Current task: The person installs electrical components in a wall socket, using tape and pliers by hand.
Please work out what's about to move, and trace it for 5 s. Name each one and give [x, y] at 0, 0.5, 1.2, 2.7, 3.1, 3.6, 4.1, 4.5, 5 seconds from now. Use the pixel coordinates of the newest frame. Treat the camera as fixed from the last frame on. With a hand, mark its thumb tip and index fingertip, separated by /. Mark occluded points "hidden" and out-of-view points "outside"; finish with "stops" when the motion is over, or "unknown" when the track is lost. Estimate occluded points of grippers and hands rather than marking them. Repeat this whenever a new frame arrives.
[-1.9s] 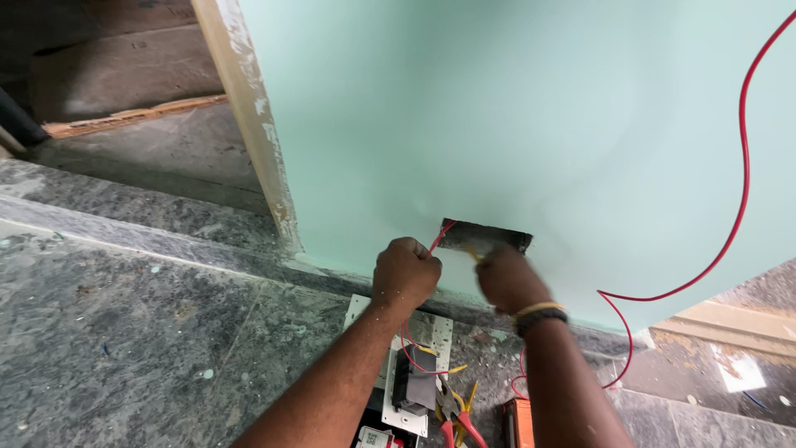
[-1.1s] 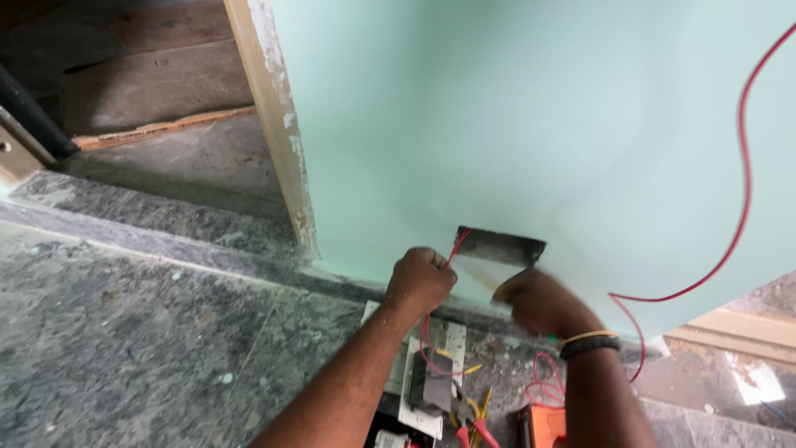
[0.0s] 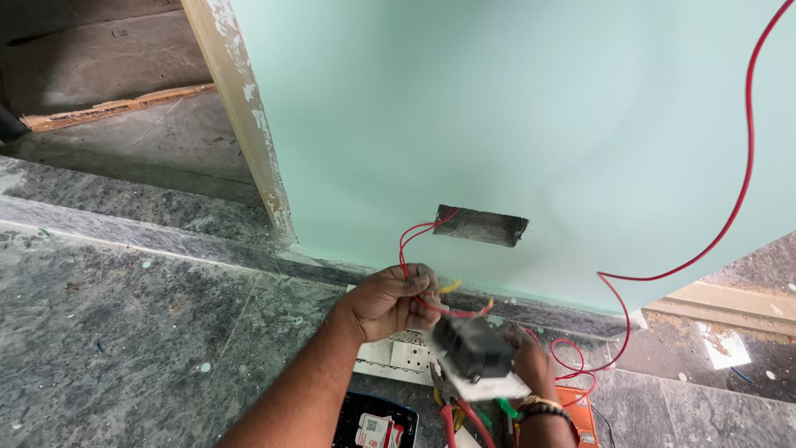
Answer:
white recessed light fixture with black back: [476, 355] [513, 333] [441, 312] [418, 326] [416, 328] [415, 328] [418, 329] [417, 333] [412, 339]
pair of red wires with yellow taped ends: [405, 270] [417, 256] stops
left hand: [425, 281]/[431, 291] [405, 274]/[407, 283] [432, 265]/[460, 280] [440, 304]/[444, 300] [440, 306]/[444, 299] [444, 307]/[448, 304] [447, 307]/[450, 303] [446, 309]/[450, 307] [447, 314]/[450, 305]
right hand: [509, 322]/[492, 321] [524, 308]/[556, 291] [454, 281]/[485, 260] outside [355, 447]/outside outside outside outside outside

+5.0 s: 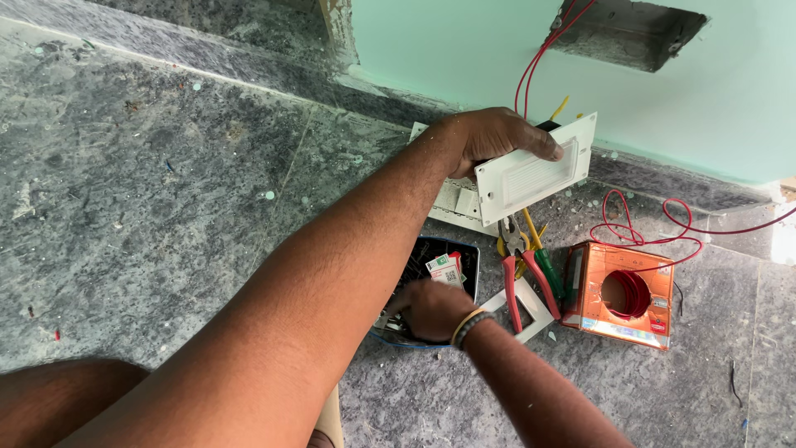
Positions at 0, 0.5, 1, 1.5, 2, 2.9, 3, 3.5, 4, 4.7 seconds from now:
right hand: [410, 315]/[389, 316] [432, 292]/[407, 294] [422, 287]/[401, 279] [424, 305]/[413, 311] [416, 303]/[394, 298] [415, 286]/[404, 280] [410, 285]/[406, 281] [399, 315]/[393, 309] [414, 308]/[388, 310] [410, 284]/[405, 282]

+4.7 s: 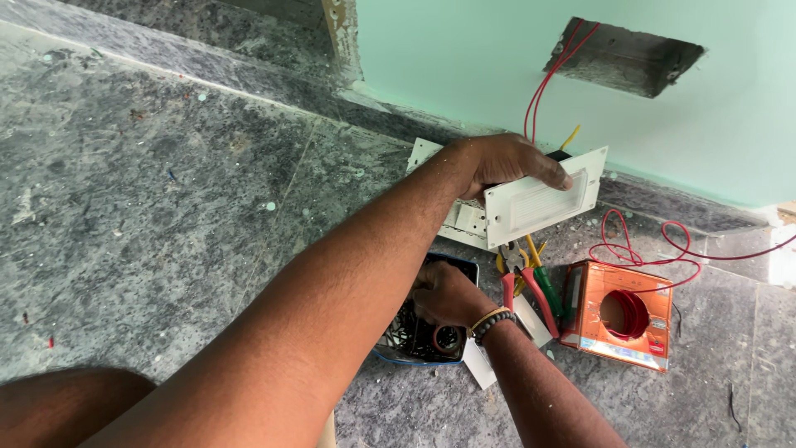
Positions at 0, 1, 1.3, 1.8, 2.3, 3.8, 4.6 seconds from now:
right hand: [411, 300]/[406, 298] [412, 304]/[408, 299] [422, 290]/[425, 292] [416, 298]/[408, 298] [429, 335]/[396, 321] [413, 325]/[406, 316] [400, 308]/[395, 288]

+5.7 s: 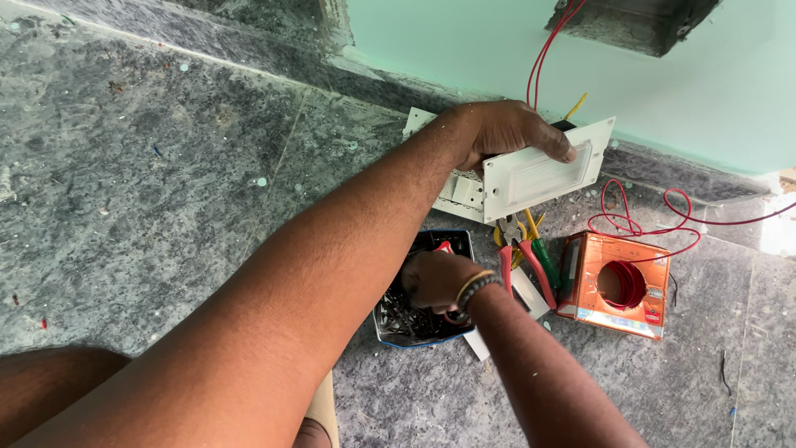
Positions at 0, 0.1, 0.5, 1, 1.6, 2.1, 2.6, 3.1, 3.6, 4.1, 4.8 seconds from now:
blue tin of screws: [423, 289] [423, 289] [423, 289] [423, 289] [423, 289] [423, 289] [423, 289] [423, 289] [423, 289] [420, 284] [400, 291]
small white and red packet with QR code: [443, 249] [443, 249] [443, 249] [443, 249] [443, 249] [440, 270] [431, 274] [390, 315] [383, 324] stops
left hand: [569, 161]/[562, 152] [569, 161]/[562, 152] [570, 163]/[563, 155] [564, 165]/[553, 156] [566, 167]/[559, 155] [570, 167]/[563, 158] [568, 169]/[564, 163] [573, 168]/[567, 162] [574, 169]/[569, 165] [577, 172]/[568, 166] [581, 176]/[569, 167]
right hand: [425, 296]/[413, 287] [433, 307]/[433, 306] [400, 278]/[397, 258] [412, 274]/[410, 272] [409, 284]/[397, 266] [451, 265]/[453, 264] [452, 282]/[445, 269] [406, 335]/[401, 332] [434, 289]/[442, 245] [388, 302]/[430, 246] [319, 352]/[326, 327]

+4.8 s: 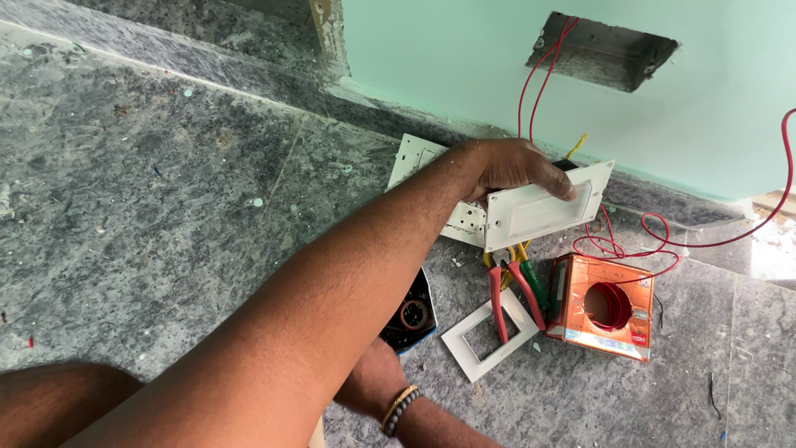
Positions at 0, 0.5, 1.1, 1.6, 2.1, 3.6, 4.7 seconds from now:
white recessed light fixture with black back: [547, 207] [542, 203] [545, 205] [546, 208] [522, 206] [594, 214] [615, 143]
pair of red wires with yellow taped ends: [534, 90] [534, 90] [534, 90] [534, 90] [534, 90] [591, 78] [604, 78]
blue tin of screws: [396, 311] [397, 309] [393, 312] [413, 306] stops
left hand: [569, 200]/[558, 190] [566, 196]/[560, 188] [567, 198]/[561, 189] [565, 201]/[558, 195] [546, 197]/[542, 188] [583, 85]/[583, 90] [569, 83]/[546, 78]
right hand: [314, 373]/[322, 348] [365, 350]/[367, 346] [384, 308]/[394, 316] [384, 292]/[390, 290] [430, 279]/[430, 291] [617, 226]/[595, 220] [643, 159]/[624, 164]

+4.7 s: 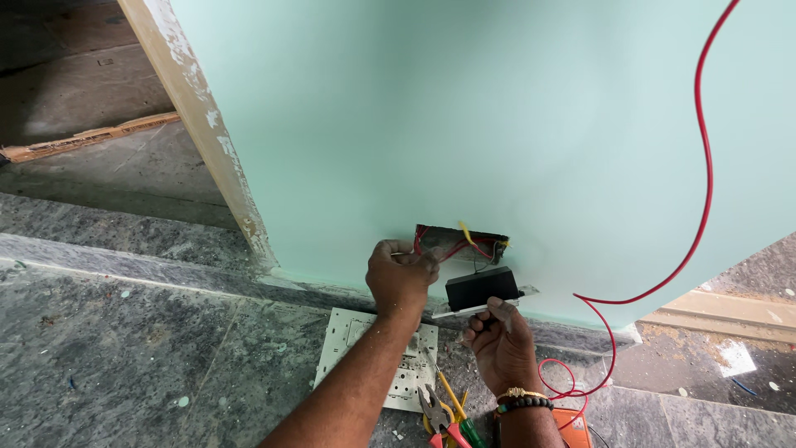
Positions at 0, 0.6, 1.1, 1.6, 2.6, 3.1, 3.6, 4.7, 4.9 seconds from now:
white recessed light fixture with black back: [481, 292] [487, 279] [484, 281] [474, 274] [467, 279] [464, 285] [466, 275] [472, 267] [473, 256]
pair of red wires with yellow taped ends: [445, 254] [464, 243] [459, 239] [457, 240] stops
left hand: [432, 253]/[416, 250] [460, 245]/[447, 245] [458, 256]/[463, 250] [454, 250]/[455, 247] [421, 264]/[427, 277] [456, 276]/[422, 257] [455, 274]/[436, 257] [463, 271]/[441, 252] [443, 257]/[395, 253]
right hand: [503, 304]/[494, 308] [503, 278]/[491, 300] [492, 282]/[475, 297] [489, 296]/[482, 324] [478, 296]/[476, 303] [485, 299]/[473, 302] [483, 283]/[475, 296] [500, 261]/[475, 281] [506, 255]/[481, 276]

